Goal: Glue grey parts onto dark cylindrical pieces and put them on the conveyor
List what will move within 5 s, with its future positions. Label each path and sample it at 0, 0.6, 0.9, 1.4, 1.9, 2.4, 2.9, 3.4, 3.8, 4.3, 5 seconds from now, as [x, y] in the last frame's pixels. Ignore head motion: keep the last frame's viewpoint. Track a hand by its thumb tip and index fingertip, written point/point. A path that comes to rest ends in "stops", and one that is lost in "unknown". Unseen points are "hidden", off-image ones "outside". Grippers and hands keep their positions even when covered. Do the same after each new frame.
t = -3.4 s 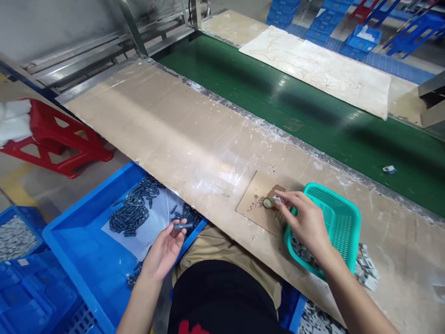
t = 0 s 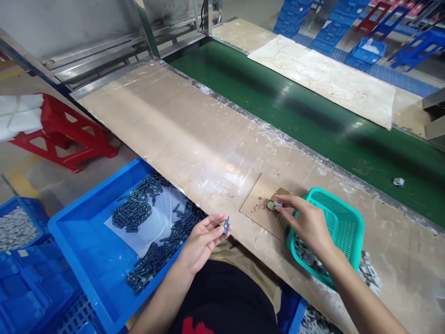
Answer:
dark cylindrical piece: [227, 225] [258, 223] [273, 220] [274, 215] [363, 164] outside stops
small grey part: [277, 204] [284, 213] [284, 224] [281, 220] [366, 169] outside stops
dark cylindrical piece: hidden hidden hidden hidden hidden hidden [172, 230] [182, 221] [223, 224] [241, 219] [273, 219]
small grey part: hidden hidden hidden hidden hidden hidden [309, 234] [309, 215] [279, 204] [272, 204] [280, 222]
left hand: [223, 226]/[222, 217] [259, 227]/[255, 220] [276, 229]/[268, 218] [280, 224]/[269, 219] [192, 196]/[191, 191] [181, 232]/[181, 227] [176, 233]/[172, 230] [180, 222]/[182, 213] [222, 224]/[223, 216] [245, 228]/[237, 209] [278, 228]/[270, 212]
right hand: [279, 206]/[275, 200] [284, 215]/[287, 203] [283, 227]/[287, 213] [276, 221]/[276, 211] [359, 164]/[366, 163] [310, 236]/[313, 234] [308, 235]/[309, 233] [310, 218]/[301, 207] [278, 206]/[277, 203] [273, 207]/[273, 206] [279, 225]/[279, 223]

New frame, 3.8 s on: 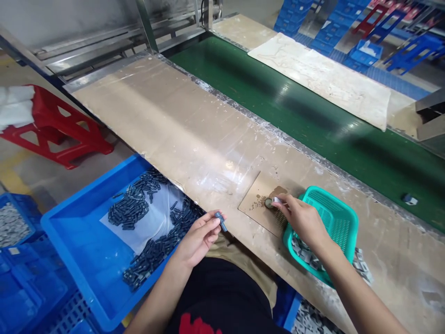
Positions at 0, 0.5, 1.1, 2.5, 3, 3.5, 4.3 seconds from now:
dark cylindrical piece: [221, 222] [239, 216] [270, 217] [421, 176] stops
small grey part: [277, 201] [270, 202] [278, 219] [425, 180] stops
dark cylindrical piece: hidden hidden hidden hidden hidden [198, 218] [249, 203]
small grey part: hidden hidden hidden hidden outside [385, 206] [285, 192]
left hand: [221, 221]/[221, 213] [244, 225]/[235, 207] [276, 225]/[269, 210] unknown
right hand: [276, 204]/[275, 201] [271, 205]/[271, 204] [277, 222]/[277, 220] [292, 224]/[287, 212] [329, 217]/[334, 220] [316, 213]/[309, 209] [277, 200]/[274, 193]

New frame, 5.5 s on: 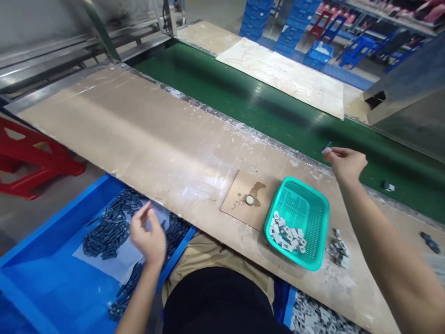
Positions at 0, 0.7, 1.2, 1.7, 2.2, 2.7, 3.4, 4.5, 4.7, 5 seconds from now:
dark cylindrical piece: [328, 146] [340, 157] [340, 157] [340, 157] [340, 157] [340, 157] [340, 157] hidden hidden hidden
small grey part: [327, 151] [343, 157] [343, 157] [343, 157] [343, 157] [343, 157] [343, 157] hidden hidden hidden
dark cylindrical piece: hidden [157, 238] [173, 244] [228, 219] [252, 200] [354, 186] stops
small grey part: hidden [292, 214] [249, 199] [252, 215] [259, 201] [357, 191] stops
dark cylindrical piece: hidden hidden hidden hidden hidden hidden hidden [212, 230] [222, 236] [219, 243]
left hand: [152, 214]/[148, 205] [160, 240]/[160, 237] [179, 241]/[180, 238] [238, 221]/[238, 215] [253, 213]/[253, 201] [161, 242]/[159, 231] unknown
right hand: [324, 147]/[318, 147] [292, 215]/[289, 212] [253, 201]/[249, 199] [261, 216]/[259, 209] [268, 197]/[269, 193] [312, 190]/[311, 187] [274, 207]/[270, 202] [266, 215]/[264, 217] [267, 233]/[267, 232] [259, 239]/[260, 241]

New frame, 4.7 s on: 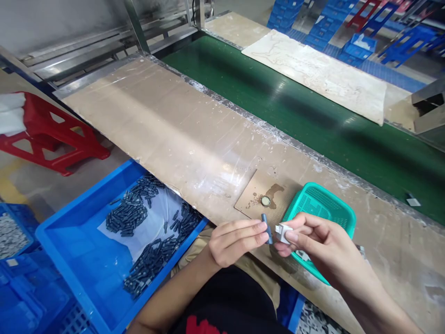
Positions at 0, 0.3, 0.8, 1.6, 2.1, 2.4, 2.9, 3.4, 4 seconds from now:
dark cylindrical piece: [267, 229] hidden [363, 150] [382, 168] stops
small grey part: hidden hidden [364, 155] [384, 169] stops
dark cylindrical piece: hidden hidden hidden [173, 228] [184, 220] [206, 224] [239, 216] [265, 220] [360, 152]
small grey part: hidden hidden hidden [304, 227] [287, 200] [271, 198] [273, 206] [271, 221] [359, 158]
left hand: [255, 240]/[271, 238] [261, 246]/[274, 245] [177, 196]/[169, 186] [175, 232]/[173, 225] [184, 228]/[186, 218] [205, 229]/[207, 220] [243, 223]/[243, 217] [271, 224]/[270, 219] [170, 205]/[164, 194]
right hand: [286, 235]/[285, 235] [277, 240]/[277, 242] [354, 146]/[350, 157] [295, 226]/[294, 222] [279, 203]/[279, 198] [277, 200]/[267, 194] [276, 208]/[282, 194] [276, 224]/[281, 212] [351, 153]/[364, 156]

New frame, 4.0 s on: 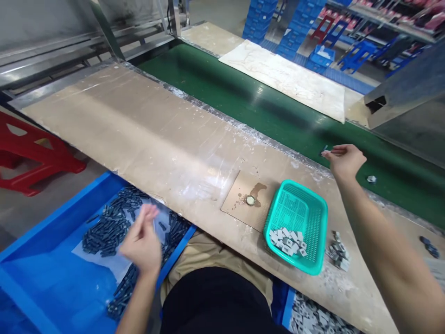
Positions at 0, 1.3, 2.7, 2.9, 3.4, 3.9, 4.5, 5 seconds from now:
dark cylindrical piece: [325, 148] [368, 193] [368, 193] [368, 193] [368, 193] [368, 193] [368, 193] hidden
small grey part: [325, 153] [373, 195] [373, 195] [373, 195] [373, 195] [373, 195] [373, 195] hidden
dark cylindrical piece: hidden [169, 237] hidden hidden [312, 158] [362, 187] stops
small grey part: hidden [294, 223] hidden hidden [314, 162] [365, 186] stops
dark cylindrical piece: hidden hidden hidden hidden hidden hidden [159, 235] [184, 242]
small grey part: hidden hidden hidden hidden hidden hidden [266, 208] [238, 205]
left hand: [154, 215]/[147, 205] [172, 242]/[171, 233] [259, 223]/[256, 217] [262, 227]/[257, 221] [177, 202]/[174, 190] [164, 255]/[165, 243] [160, 241]/[160, 236] [192, 241]/[193, 236]
right hand: [320, 149]/[330, 151] [296, 223]/[291, 223] [265, 225]/[263, 214] [265, 230]/[262, 219] [314, 159]/[317, 159] [283, 233]/[278, 224] [270, 208]/[267, 202] [254, 203]/[250, 201]

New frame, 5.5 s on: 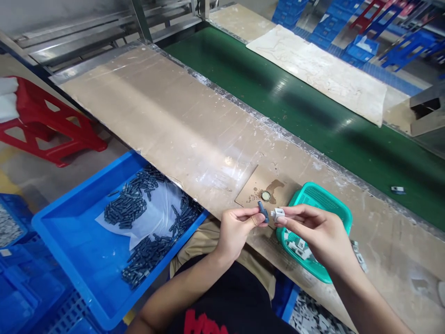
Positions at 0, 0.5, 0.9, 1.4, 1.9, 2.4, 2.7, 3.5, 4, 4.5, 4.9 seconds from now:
dark cylindrical piece: [264, 212] [311, 165] [403, 166] [403, 166] [403, 166] [403, 166] [403, 166] [403, 166] [403, 166] [403, 166] hidden
small grey part: [279, 214] [316, 169] [407, 167] [407, 167] [407, 167] [407, 167] [407, 167] [407, 167] [407, 167] [407, 167] hidden
dark cylindrical piece: hidden hidden hidden [170, 216] [194, 225] [228, 220] [258, 219] [274, 182] [369, 163] stops
small grey part: hidden hidden hidden [309, 213] [270, 191] [279, 197] [271, 223] [278, 185] [387, 165] stops
dark cylindrical piece: hidden hidden hidden hidden hidden hidden hidden hidden hidden [185, 212] [176, 207]
left hand: [269, 216]/[264, 210] [242, 195]/[242, 182] [182, 205]/[181, 197] [174, 217]/[176, 214] [193, 231]/[193, 226] [232, 224]/[236, 220] [258, 219]/[260, 220] [251, 204]/[252, 200] [191, 209]/[191, 202] [191, 213]/[192, 211] [182, 208]/[181, 206]
right hand: [280, 221]/[277, 213] [314, 173]/[317, 171] [337, 193]/[335, 190] [302, 220]/[295, 212] [276, 201]/[266, 199] [287, 211]/[278, 202] [302, 250]/[284, 236] [293, 193]/[287, 185] [359, 173]/[353, 174] [306, 224]/[305, 226] [283, 198]/[278, 191]

